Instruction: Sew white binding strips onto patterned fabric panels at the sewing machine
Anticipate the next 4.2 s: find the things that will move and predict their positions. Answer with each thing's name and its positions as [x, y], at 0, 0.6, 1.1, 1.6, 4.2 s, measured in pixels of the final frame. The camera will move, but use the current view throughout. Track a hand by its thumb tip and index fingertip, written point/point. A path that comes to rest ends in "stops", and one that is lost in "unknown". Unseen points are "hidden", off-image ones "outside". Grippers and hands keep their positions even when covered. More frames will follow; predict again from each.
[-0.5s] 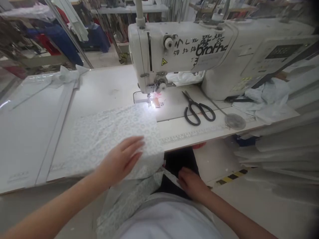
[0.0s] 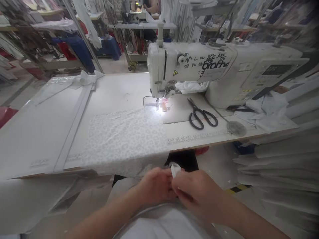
white binding strip: [175, 171] [148, 164] [153, 175] [153, 170] [157, 145]
left hand: [171, 175]/[185, 177] [152, 144]/[152, 137] [144, 137]/[145, 127] unknown
right hand: [179, 190]/[179, 198] [153, 191]/[149, 191] [152, 174]/[150, 175] [197, 179]/[196, 181] unknown

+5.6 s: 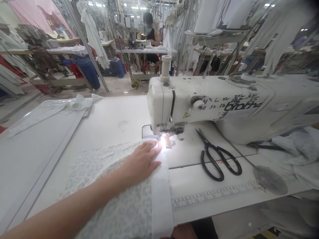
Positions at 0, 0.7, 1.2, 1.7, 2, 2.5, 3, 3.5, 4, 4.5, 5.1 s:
leopard-patterned fabric panel: [122, 209] [114, 225] [120, 214] [122, 214] [123, 213] [122, 222] [112, 210] [110, 206] [110, 204] [111, 201] [103, 215]
white binding strip: [161, 206] [163, 222] [163, 222] [168, 229] [167, 232] outside outside outside [165, 227] [166, 226] outside
left hand: [160, 161]/[164, 149] [159, 172]/[162, 158] [158, 162]/[158, 147] [139, 170]/[138, 152] [139, 171]/[139, 152] [144, 183]/[146, 163] [161, 222]/[168, 198] [160, 226]/[167, 200] [163, 230]/[168, 200] [162, 230]/[168, 201] [159, 231]/[168, 203]

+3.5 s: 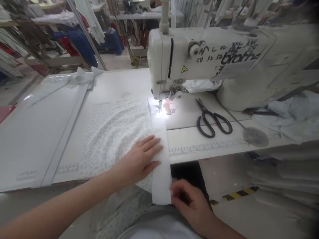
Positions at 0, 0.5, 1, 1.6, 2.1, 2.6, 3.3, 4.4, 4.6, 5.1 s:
leopard-patterned fabric panel: [120, 153] [120, 153] [121, 151] [114, 155] [118, 143] [121, 128] [122, 113] [130, 127] [130, 127] [128, 129]
white binding strip: [161, 173] [162, 165] [163, 165] [161, 174] [160, 160] [160, 144] [159, 134] [164, 141] stops
left hand: [158, 163]/[164, 148] [160, 165]/[165, 149] [159, 165]/[165, 149] [157, 165]/[164, 150] [156, 156]/[162, 140] [156, 137]/[160, 127] [153, 120]/[159, 114] [166, 188]/[175, 186] [167, 189]/[176, 187] [171, 189]/[177, 189]
right hand: [175, 199]/[172, 197] [172, 192]/[170, 193] [170, 194]/[173, 199] [175, 204]/[168, 206] [168, 179]/[164, 185] [168, 144]/[162, 147] [169, 133]/[157, 133] [176, 186]/[175, 194] [177, 187]/[176, 194] [184, 185]/[177, 181]

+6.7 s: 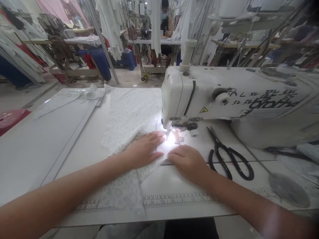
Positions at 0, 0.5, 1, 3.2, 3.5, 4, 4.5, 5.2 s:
leopard-patterned fabric panel: [131, 133] [132, 121] [134, 117] [56, 153] [54, 159] [89, 128] [96, 128] [103, 124]
white binding strip: [162, 146] [158, 124] [161, 126] [37, 182] [13, 192] [71, 149] [89, 146] [99, 143]
left hand: [163, 154]/[168, 141] [163, 151]/[171, 149] [161, 151]/[172, 150] [61, 141]/[63, 136] [144, 146]/[146, 134] [159, 127]/[161, 125] [162, 142]/[165, 134] [162, 142]/[169, 139]
right hand: [174, 155]/[172, 163] [172, 149]/[167, 150] [176, 153]/[168, 150] [88, 214]/[99, 171] [143, 211]/[138, 181] [174, 163]/[169, 148] [174, 158]/[170, 144] [174, 159]/[170, 143]

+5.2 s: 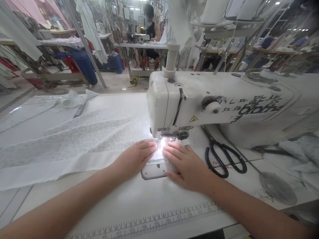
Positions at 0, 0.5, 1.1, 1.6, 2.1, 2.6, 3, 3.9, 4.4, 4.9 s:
leopard-patterned fabric panel: [80, 141] [79, 141] [77, 143] [69, 143] [55, 145] [26, 162] outside outside outside hidden
white binding strip: [75, 165] [74, 163] [71, 166] [61, 167] [24, 177] outside hidden outside hidden hidden
black scissors: [220, 151] [220, 151] [220, 151] [220, 151] [217, 150] [209, 180] [161, 217] [223, 152] stops
left hand: [153, 153]/[161, 149] [154, 158]/[162, 155] [152, 166]/[161, 162] [150, 150]/[158, 145] [153, 136]/[161, 135] [146, 150]/[145, 151] outside/[118, 227] outside/[116, 223] outside outside
right hand: [167, 172]/[162, 153] [168, 172]/[162, 155] [169, 180]/[162, 161] [179, 166]/[173, 155] [222, 163]/[224, 157] [207, 196]/[214, 191] outside outside/[155, 216] outside outside

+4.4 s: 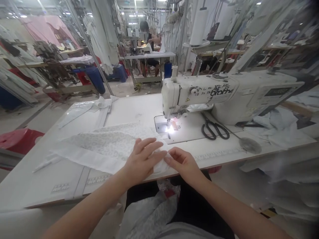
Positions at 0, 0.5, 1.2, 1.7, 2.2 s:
leopard-patterned fabric panel: [110, 143] [119, 146] [129, 177] [130, 187] [142, 235]
white binding strip: [97, 161] [106, 163] [111, 210] [110, 214] [134, 202]
left hand: [153, 157]/[166, 154] [170, 163]/[181, 162] [172, 189]/[175, 185] [167, 221]/[166, 222] [132, 203]/[131, 189]
right hand: [165, 158]/[168, 160] [179, 163]/[184, 160] [176, 184]/[179, 180] [166, 189]/[171, 198] [164, 202]/[167, 202]

